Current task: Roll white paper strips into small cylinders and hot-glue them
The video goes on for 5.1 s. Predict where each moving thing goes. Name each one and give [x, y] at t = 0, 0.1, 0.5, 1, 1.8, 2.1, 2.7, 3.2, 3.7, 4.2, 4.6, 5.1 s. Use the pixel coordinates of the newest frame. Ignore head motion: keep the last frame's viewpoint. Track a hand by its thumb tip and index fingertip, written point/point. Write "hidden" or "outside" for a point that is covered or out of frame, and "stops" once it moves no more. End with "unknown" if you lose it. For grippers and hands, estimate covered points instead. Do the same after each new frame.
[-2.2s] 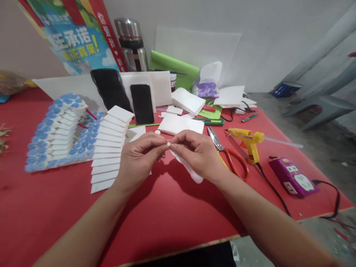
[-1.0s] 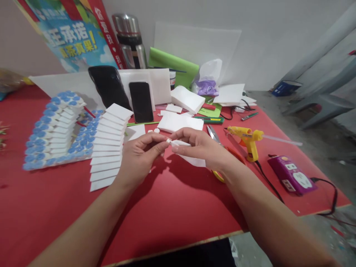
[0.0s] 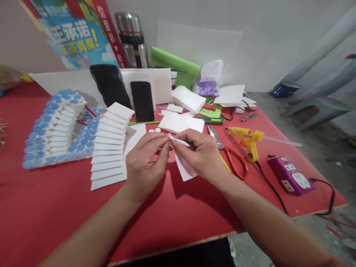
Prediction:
white paper strip: [183, 160] [184, 161] [187, 160] [190, 164] [194, 159] [188, 160] [186, 160] [188, 159] [190, 158] [188, 156] [189, 156] [190, 152]
right hand: [172, 142]/[173, 146] [173, 141]/[173, 144] [175, 142]/[174, 146] [176, 140]/[179, 147] [174, 144]/[175, 154] [171, 142]/[170, 145] [174, 144]/[173, 149] [174, 143]/[175, 148] [173, 142]/[176, 147] [172, 140]/[177, 144] [175, 133]/[176, 139] [176, 139]/[168, 139]

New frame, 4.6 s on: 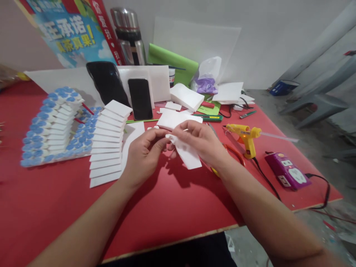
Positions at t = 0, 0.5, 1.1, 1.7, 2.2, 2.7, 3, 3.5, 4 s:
white paper strip: [186, 153] [188, 149] [176, 140] [176, 141] [173, 139] [174, 139] [173, 139] [185, 148] [182, 145]
left hand: [169, 138]/[172, 137] [168, 137]/[171, 135] [169, 140]/[167, 138] [167, 141]/[167, 140] [167, 140]/[171, 140] [169, 142]/[172, 142] [174, 143]/[176, 138] [168, 139]/[172, 138] [166, 139]/[170, 135]
right hand: [173, 130]/[174, 136] [174, 136]/[165, 136] [171, 143]/[171, 144] [170, 143]/[174, 148] [169, 142]/[172, 149] [174, 142]/[176, 147] [174, 141]/[176, 145] [178, 124]/[174, 138] [175, 130]/[164, 136]

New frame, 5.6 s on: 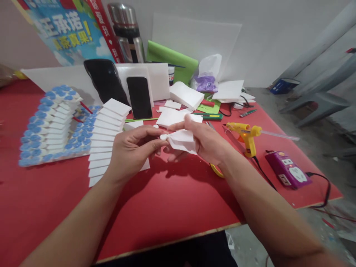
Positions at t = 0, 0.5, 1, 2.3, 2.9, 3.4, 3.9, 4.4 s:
white paper strip: [181, 140] [176, 143] [172, 140] [173, 140] [179, 142] [179, 141] [169, 137] [173, 135]
right hand: [178, 119]/[167, 133] [174, 139]/[167, 143] [171, 140]/[173, 145] [171, 139]/[172, 145] [177, 126]/[161, 140] [175, 130]/[167, 134] [171, 138]/[168, 142] [171, 136]/[175, 142]

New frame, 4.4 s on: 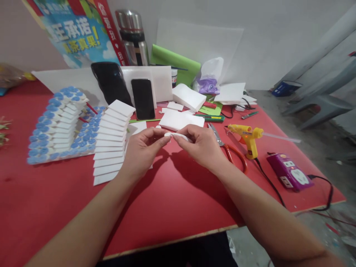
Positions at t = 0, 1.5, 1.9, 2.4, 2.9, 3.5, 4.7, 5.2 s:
white paper strip: [176, 136] [170, 140] [173, 136] [172, 138] [176, 137] [172, 134] [173, 137] [170, 139]
left hand: [173, 137]/[169, 134] [178, 145]/[172, 139] [175, 139]/[179, 132] [175, 140]/[172, 137] [171, 138]/[173, 131] [172, 137]/[172, 131] [174, 139]/[172, 135] [176, 142]/[174, 137]
right hand: [174, 136]/[178, 143] [174, 142]/[171, 148] [174, 137]/[173, 141] [177, 143]/[173, 145] [178, 127]/[170, 136] [174, 137]/[174, 140] [174, 137]/[177, 142] [177, 141]/[175, 144]

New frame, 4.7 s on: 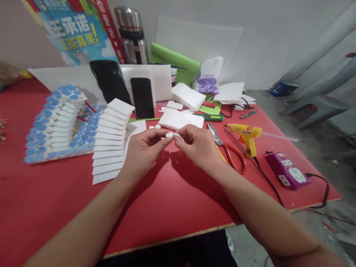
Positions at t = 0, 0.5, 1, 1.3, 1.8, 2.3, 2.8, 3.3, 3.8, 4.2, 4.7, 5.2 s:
left hand: [174, 137]/[172, 134] [176, 141]/[174, 136] [171, 138]/[172, 130] [171, 139]/[175, 132] [171, 138]/[175, 131] [168, 137]/[173, 129] [170, 134]/[169, 131] [174, 138]/[172, 137] [166, 139]/[166, 137] [172, 138]/[172, 135] stops
right hand: [174, 136]/[177, 141] [177, 140]/[175, 143] [179, 120]/[173, 136] [175, 133]/[172, 139] [174, 139]/[175, 136] [177, 133]/[179, 137] [180, 132]/[176, 124] [176, 135]/[179, 142] [182, 135]/[174, 134] [186, 117]/[184, 126] [173, 138]/[178, 142] [175, 141]/[177, 146]

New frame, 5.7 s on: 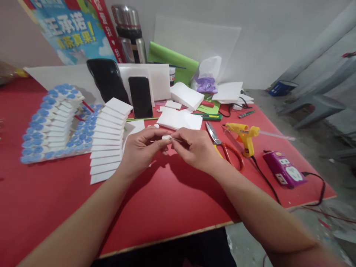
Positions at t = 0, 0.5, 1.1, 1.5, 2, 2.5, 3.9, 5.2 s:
left hand: [172, 139]/[172, 136] [169, 139]/[174, 134] [170, 140]/[177, 135] [169, 138]/[173, 134] [170, 138]/[173, 134] [170, 139]/[171, 134] [170, 137]/[171, 135] [166, 136]/[167, 142]
right hand: [171, 141]/[173, 145] [176, 136]/[178, 140] [175, 136]/[178, 139] [173, 141]/[172, 144] [172, 139]/[173, 139] [171, 138]/[174, 142] [172, 138]/[172, 142] [172, 135]/[170, 132]

